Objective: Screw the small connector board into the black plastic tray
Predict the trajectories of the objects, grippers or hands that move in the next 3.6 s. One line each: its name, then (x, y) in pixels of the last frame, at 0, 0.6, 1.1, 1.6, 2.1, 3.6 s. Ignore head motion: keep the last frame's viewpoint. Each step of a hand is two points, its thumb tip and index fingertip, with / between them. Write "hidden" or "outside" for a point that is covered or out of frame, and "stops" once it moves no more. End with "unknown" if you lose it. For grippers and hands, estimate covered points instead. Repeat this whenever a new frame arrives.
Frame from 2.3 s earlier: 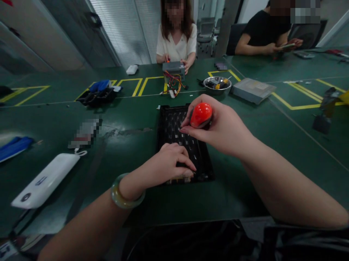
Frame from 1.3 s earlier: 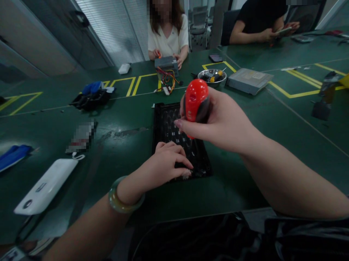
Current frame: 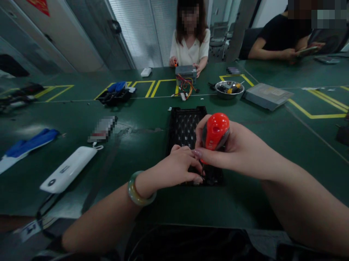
red and black screwdriver: (215, 136) (217, 135) (222, 138) (234, 127) (229, 109) (305, 148)
small yellow connector board: (193, 183) (191, 182) (191, 182) (192, 183) (186, 181) (186, 181)
left hand: (205, 182)/(202, 176) (202, 179)/(200, 176) (202, 179)/(199, 176) (202, 181)/(200, 175) (176, 136)/(180, 134) (174, 131)/(170, 119)
right hand: (195, 154)/(199, 144) (196, 155)/(196, 135) (198, 159)/(194, 132) (203, 135)/(212, 122) (211, 114)/(216, 99) (206, 135)/(211, 137)

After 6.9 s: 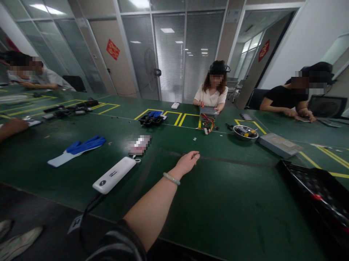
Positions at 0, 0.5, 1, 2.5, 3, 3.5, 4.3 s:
black plastic tray: (322, 200) (322, 200) (338, 214) (335, 215) hidden hidden (214, 168)
left hand: (199, 154)/(199, 153) (200, 157)/(199, 153) (202, 159)/(199, 154) (200, 159)/(199, 154) (199, 157)/(199, 153) (191, 148)/(196, 151) (199, 159)/(197, 149)

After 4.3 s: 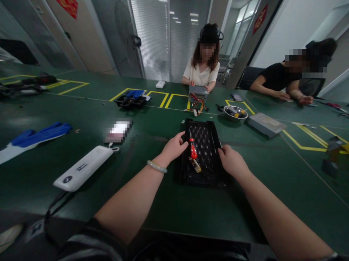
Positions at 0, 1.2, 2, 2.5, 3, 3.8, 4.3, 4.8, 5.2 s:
small yellow connector board: (195, 165) (199, 162) (209, 163) (203, 176) (200, 181) (197, 184) (197, 186) (200, 195) (200, 195)
left hand: (187, 143)/(185, 132) (196, 181)/(190, 178) (194, 166)/(192, 162) (196, 161)/(191, 163) (194, 156)/(193, 160) (194, 153)/(192, 159) (195, 153)/(192, 160) (194, 157)/(192, 164) (195, 158)/(192, 166)
right hand: (219, 149)/(221, 150) (210, 164)/(206, 163) (220, 169)/(218, 164) (214, 179)/(209, 173) (209, 182)/(203, 179) (202, 180)/(198, 180) (202, 183)/(199, 184) (220, 179)/(216, 179) (219, 187)/(218, 190)

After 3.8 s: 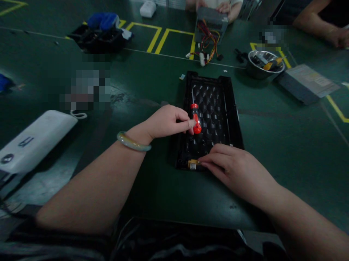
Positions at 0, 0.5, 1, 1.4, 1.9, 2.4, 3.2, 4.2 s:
red and black screwdriver: (195, 116) (195, 116) (195, 116) (195, 116) (195, 116) (195, 116) (195, 116) (199, 130)
small yellow connector board: (196, 165) (196, 168) (200, 180) stops
left hand: (196, 125)/(193, 133) (197, 125)/(193, 135) (196, 131)/(192, 141) (196, 133)/(191, 143) (216, 156)/(217, 150) (218, 150)/(216, 149) (191, 173)/(185, 172) (187, 171)/(185, 169)
right hand: (204, 164)/(199, 163) (204, 168)/(199, 168) (231, 163)/(225, 163) (227, 173)/(226, 177) (224, 145)/(223, 147) (224, 147)/(223, 149) (213, 149)/(208, 147) (214, 133)/(200, 122)

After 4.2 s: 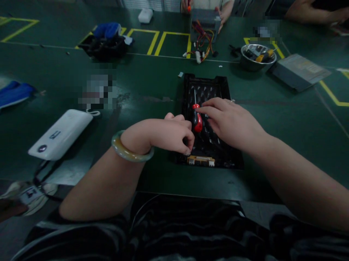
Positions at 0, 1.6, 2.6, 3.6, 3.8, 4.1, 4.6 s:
red and black screwdriver: (197, 116) (230, 113) (227, 117) (221, 124) (230, 116) (345, 69) (285, 108)
right hand: (210, 119)/(197, 110) (208, 142)/(202, 116) (200, 153)/(198, 98) (206, 149)/(207, 129) (214, 139)/(220, 115) (335, 41)/(327, 60) (282, 92)/(268, 106)

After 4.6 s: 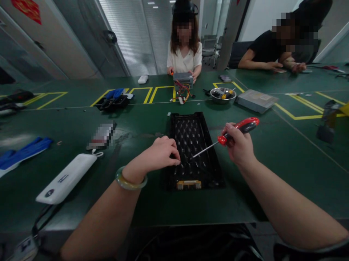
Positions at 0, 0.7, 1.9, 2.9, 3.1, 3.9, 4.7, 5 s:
red and black screwdriver: (233, 133) (235, 138) (247, 149) (233, 149) (230, 151) (227, 158) (220, 153) (214, 151)
left hand: (180, 163)/(179, 162) (192, 167)/(189, 167) (198, 175)/(199, 177) (192, 176)/(199, 179) stops
right hand: (225, 125)/(224, 133) (218, 137)/(222, 143) (222, 149)/(227, 156) (221, 159)/(220, 144) (218, 162)/(217, 147) (215, 170)/(210, 148) (211, 172)/(199, 152) (205, 169)/(201, 156)

